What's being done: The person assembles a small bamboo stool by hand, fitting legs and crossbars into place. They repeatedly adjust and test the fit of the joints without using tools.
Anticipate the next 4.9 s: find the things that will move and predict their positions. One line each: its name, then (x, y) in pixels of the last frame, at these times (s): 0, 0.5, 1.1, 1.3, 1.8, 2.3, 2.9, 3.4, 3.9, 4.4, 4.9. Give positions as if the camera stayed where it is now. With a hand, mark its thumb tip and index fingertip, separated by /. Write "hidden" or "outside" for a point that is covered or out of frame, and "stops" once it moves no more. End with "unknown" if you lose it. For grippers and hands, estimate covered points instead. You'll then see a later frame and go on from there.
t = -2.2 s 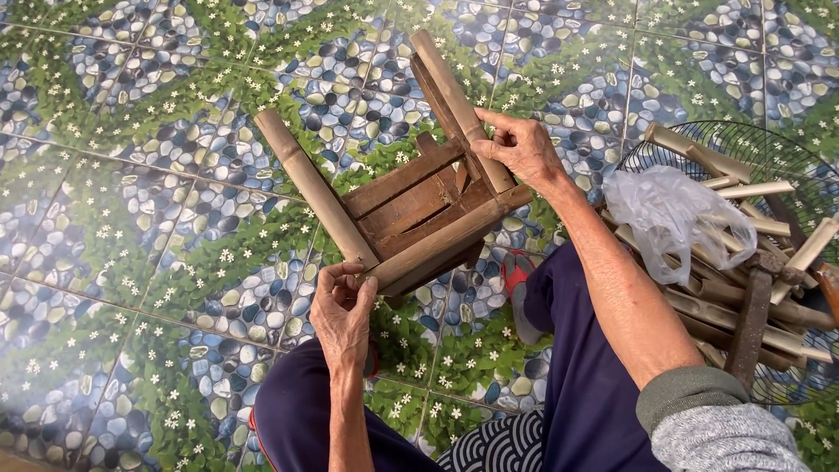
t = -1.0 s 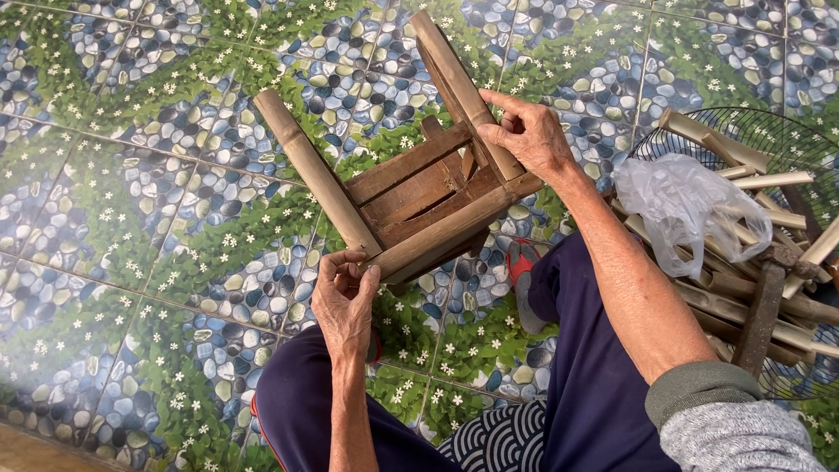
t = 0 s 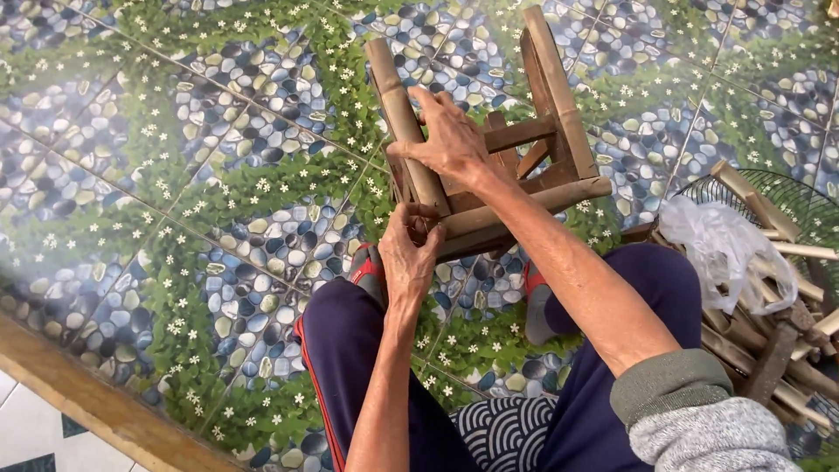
small bamboo and wood stool frame: (505, 170) (504, 170) (488, 168) (502, 167) (502, 174) (502, 175) (492, 174) stops
right hand: (389, 150)/(412, 96) (394, 158)/(412, 95) (639, 167)/(644, 141) (612, 196)/(614, 164) (601, 195)/(603, 167) (606, 182)/(603, 164) (604, 176)/(602, 162) stops

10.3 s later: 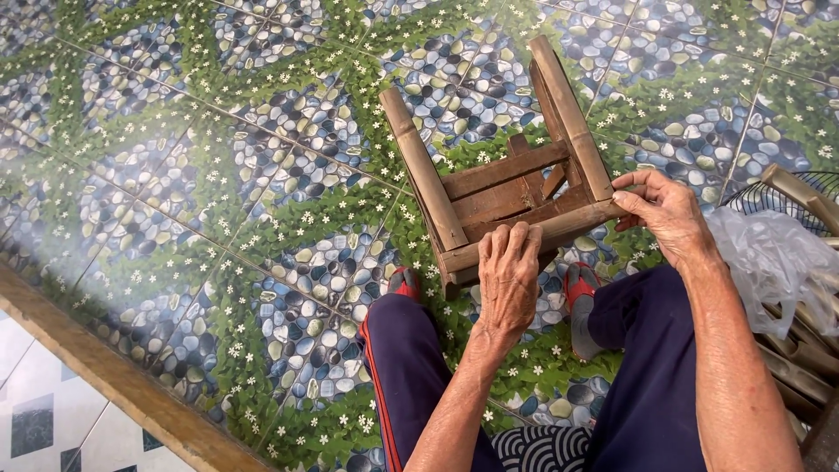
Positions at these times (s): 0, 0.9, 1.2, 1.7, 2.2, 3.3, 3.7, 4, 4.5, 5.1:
left hand: (525, 249)/(534, 226) (525, 248)/(537, 224) (526, 245)/(538, 232) (529, 246)/(535, 233) (530, 242)/(534, 233) (519, 266)/(536, 230) (520, 258)/(537, 228) (523, 262)/(536, 230) (522, 252)/(536, 228) (525, 247)/(534, 229)

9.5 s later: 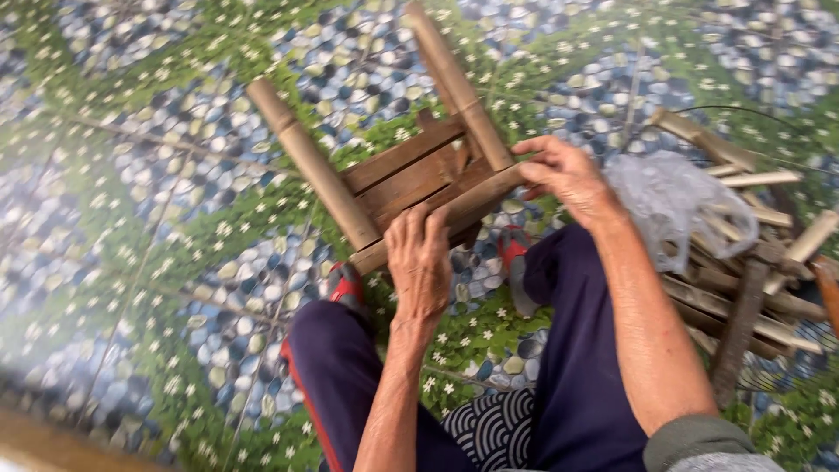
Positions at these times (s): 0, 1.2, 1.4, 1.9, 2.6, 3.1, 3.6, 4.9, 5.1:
left hand: (444, 229)/(446, 213) (491, 247)/(482, 239) (508, 254)/(489, 262) (527, 262)/(523, 254) (494, 318)/(494, 287) (484, 307)/(493, 279) (482, 315)/(485, 291) (487, 313)/(487, 286) (490, 307)/(488, 287)
right hand: (521, 168)/(518, 149) (557, 119)/(534, 129) (566, 113)/(544, 120) (556, 129)/(539, 126) (538, 139)/(522, 148) (536, 130)/(515, 136) (543, 135)/(535, 124) (531, 130)/(519, 127) (531, 125)/(519, 126)

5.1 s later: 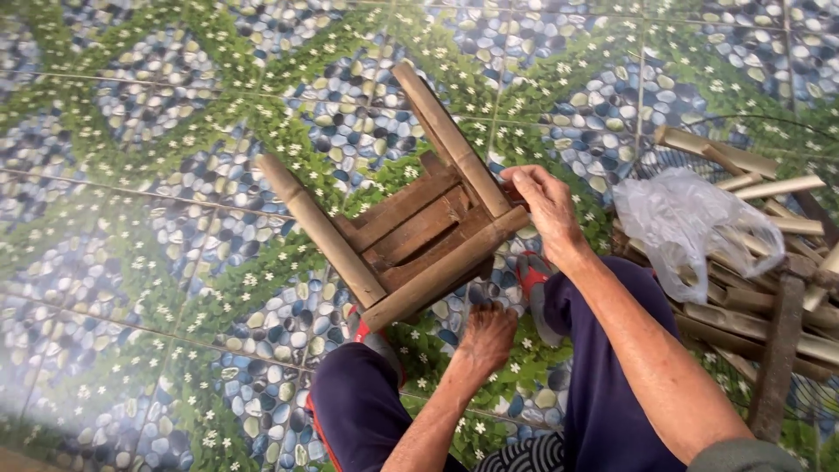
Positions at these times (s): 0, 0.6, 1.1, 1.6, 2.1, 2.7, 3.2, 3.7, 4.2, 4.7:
left hand: (508, 342)/(503, 322) (501, 338)/(505, 330) (503, 334)/(504, 328) (504, 334)/(504, 326) (502, 335)/(504, 327) (499, 334)/(504, 328) (504, 335)/(507, 326) (502, 332)/(506, 327) (554, 374)/(543, 365) (298, 273)/(286, 263)

